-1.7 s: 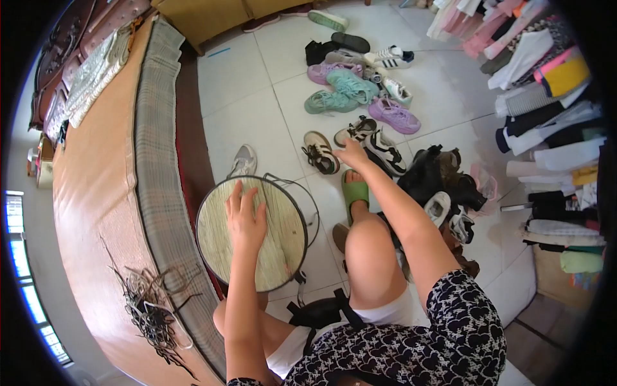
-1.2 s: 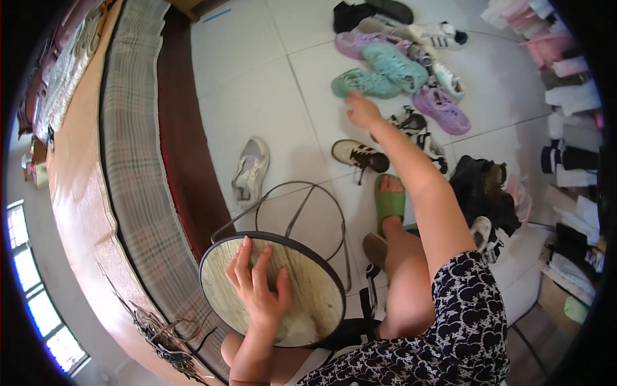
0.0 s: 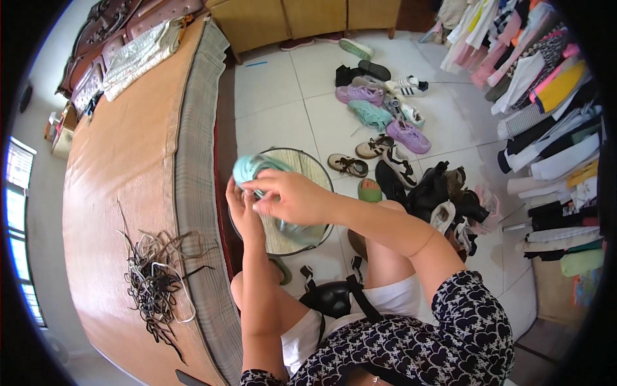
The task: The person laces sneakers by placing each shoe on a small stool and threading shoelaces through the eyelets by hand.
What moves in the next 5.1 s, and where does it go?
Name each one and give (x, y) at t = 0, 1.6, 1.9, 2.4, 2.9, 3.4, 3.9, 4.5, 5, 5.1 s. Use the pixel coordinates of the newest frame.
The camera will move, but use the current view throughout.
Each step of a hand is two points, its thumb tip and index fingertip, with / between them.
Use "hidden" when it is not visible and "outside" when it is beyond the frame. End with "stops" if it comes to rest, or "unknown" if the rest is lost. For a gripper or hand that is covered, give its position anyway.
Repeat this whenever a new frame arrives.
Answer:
mint green sneaker: (280, 198) (277, 211) (275, 215) (278, 214) (283, 209) (283, 208) (286, 208) (287, 214) stops
mint green shoelace: hidden (272, 187) (265, 184) (275, 198) (285, 188) (280, 197) (284, 197) (283, 204) (288, 204) (289, 205)
left hand: (248, 188)/(233, 176) (247, 190)/(237, 190) (262, 193)/(254, 195) (213, 201)/(220, 206) (268, 198)/(256, 189) (189, 220)/(192, 216) (273, 199)/(268, 187) (271, 199)/(266, 187) (278, 199)/(279, 193) (279, 197)/(278, 194)
right hand: (261, 206)/(247, 190) (300, 167)/(294, 165) (268, 207)/(268, 190) (317, 147)/(317, 148) (358, 124)/(340, 132) (371, 117)/(363, 117) (285, 202)/(294, 192) (280, 198)/(283, 198) (287, 201)/(291, 200) (289, 202)/(292, 201)

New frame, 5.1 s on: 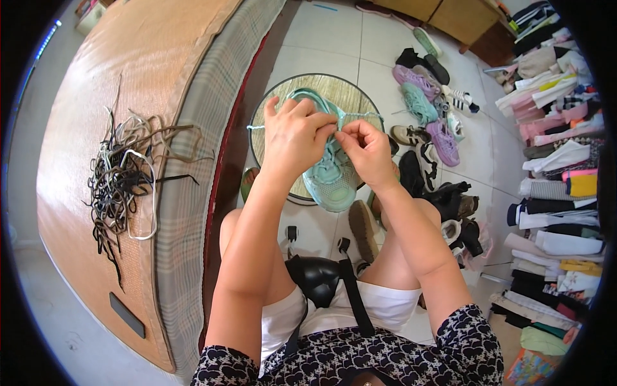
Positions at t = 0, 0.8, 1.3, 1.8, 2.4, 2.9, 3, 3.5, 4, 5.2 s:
mint green shoelace: (331, 141) (334, 152) (327, 156) (329, 154) (333, 149) (337, 152) (339, 150) (333, 146) (319, 149) (324, 140)
left hand: (329, 125)/(330, 121) (327, 122)/(320, 125) (326, 125)/(320, 123) (325, 126)/(320, 118) (321, 129)/(320, 126) (320, 121)/(313, 117) (324, 121)/(315, 116) (323, 119)/(315, 120) (293, 125)/(295, 115) (292, 145)/(290, 133)
right hand: (338, 135)/(341, 137) (330, 197)/(341, 192) (329, 134)/(340, 146) (329, 121)/(343, 135) (324, 160)/(350, 167) (346, 150)/(363, 161) (355, 125)/(366, 123) (335, 156)/(348, 163) (327, 145)/(335, 139) (352, 124)/(348, 130)

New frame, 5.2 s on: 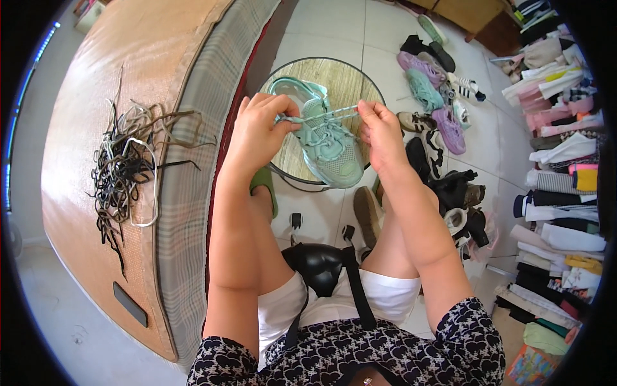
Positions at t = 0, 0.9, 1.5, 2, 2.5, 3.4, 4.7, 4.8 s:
mint green shoelace: (325, 123) (319, 128) (325, 128) (321, 134) (317, 126) (305, 128) (325, 127) (320, 126)
left hand: (292, 127)/(290, 115) (294, 130)/(289, 120) (289, 127)/(284, 117) (303, 135)/(312, 124) (234, 80)/(252, 92) (294, 134)/(283, 137) (314, 123)/(297, 115) (307, 118)/(310, 113)
right hand: (354, 106)/(350, 113) (348, 103)/(360, 98) (440, 87)/(445, 88) (332, 135)/(340, 128) (433, 81)/(413, 58) (314, 143)/(314, 127) (342, 121)/(342, 114) (328, 130)/(329, 118)

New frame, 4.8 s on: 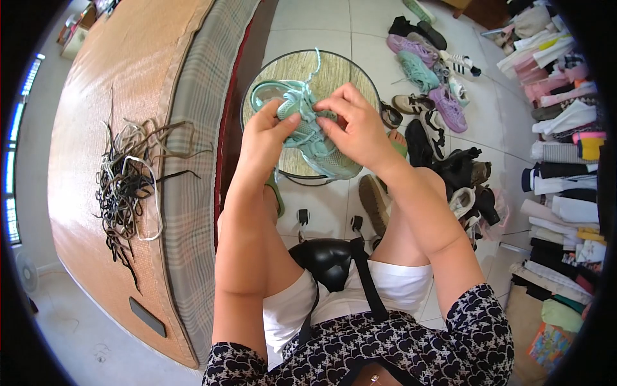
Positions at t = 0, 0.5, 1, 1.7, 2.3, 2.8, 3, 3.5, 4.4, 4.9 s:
mint green sneaker: (310, 128) (317, 127) (313, 129) (317, 128) (318, 128) (310, 126) (320, 120) (314, 122) (331, 121) (343, 124)
mint green shoelace: (311, 120) (320, 117) (313, 116) (329, 110) (335, 105) (310, 136) (328, 116) (315, 138) (347, 119) (359, 118)
left hand: (297, 113)/(300, 107) (293, 120)/(296, 112) (291, 125)/(289, 124) (293, 121)/(296, 114) (293, 120)/(295, 112) (296, 113)/(290, 109) (313, 105)/(306, 101) (312, 110)/(304, 103) (335, 140)/(329, 126) (337, 130)/(329, 118)
right hand: (320, 122)/(320, 110) (352, 97)/(353, 91) (326, 116)/(322, 109) (384, 85)/(388, 68) (403, 69)/(407, 66) (312, 134)/(319, 125) (345, 100)/(351, 101) (319, 154)/(329, 134) (350, 118)/(363, 106) (385, 94)/(389, 96)

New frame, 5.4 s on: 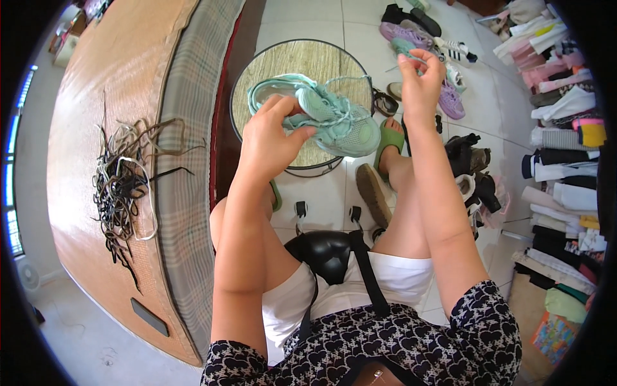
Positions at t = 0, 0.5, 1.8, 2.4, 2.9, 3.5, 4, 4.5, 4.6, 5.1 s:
mint green sneaker: (318, 116) (314, 114) (302, 123) (308, 114) (311, 121) (306, 111) (316, 116) (313, 119) (313, 118) (321, 114)
mint green shoelace: (339, 111) (324, 126) (309, 121) (321, 98) (318, 109) (307, 83) (337, 84) (311, 96) (315, 97) (339, 92)
left hand: (309, 130)/(299, 109) (317, 136)/(309, 121) (284, 110)/(283, 85) (288, 104)/(283, 100) (302, 99)/(303, 90) (296, 95)/(290, 91) (295, 94)/(288, 89) (303, 98)/(300, 91) (302, 98)/(298, 90) (298, 95)/(293, 87)
right hand: (408, 53)/(407, 62) (324, 132)/(334, 121) (314, 116)/(322, 110) (351, 87)/(357, 82) (323, 103)/(330, 98) (339, 77)/(339, 59) (392, 55)/(390, 52) (313, 104)/(320, 95) (317, 99)/(320, 92) (394, 54)/(387, 53)

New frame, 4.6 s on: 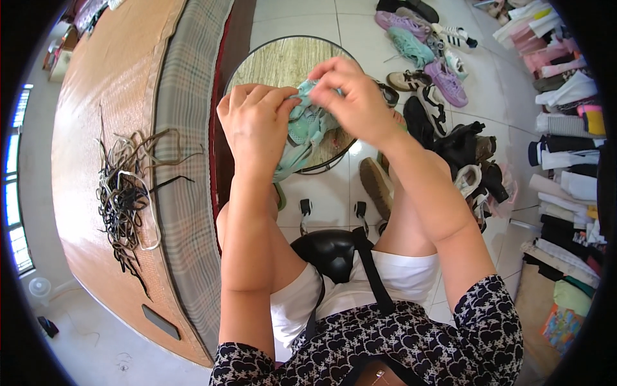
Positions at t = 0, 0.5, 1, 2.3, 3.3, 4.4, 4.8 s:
mint green sneaker: (307, 119) (313, 115) (308, 115) (282, 126) (282, 127) (278, 121) (278, 121)
mint green shoelace: (307, 97) (334, 88) (317, 90) (298, 112) (311, 107) (294, 102) (290, 114)
left hand: (293, 99)/(288, 92) (288, 97)/(282, 89) (277, 105)/(290, 96) (257, 101)/(243, 102) (260, 99)/(245, 96) (253, 97)/(243, 88) (256, 93)/(246, 83)
right hand: (309, 100)/(312, 91) (388, 45)/(381, 44) (325, 94)/(325, 77) (321, 91)/(328, 87) (414, 48)/(411, 51) (302, 140)/(308, 131) (298, 140)/(301, 134)

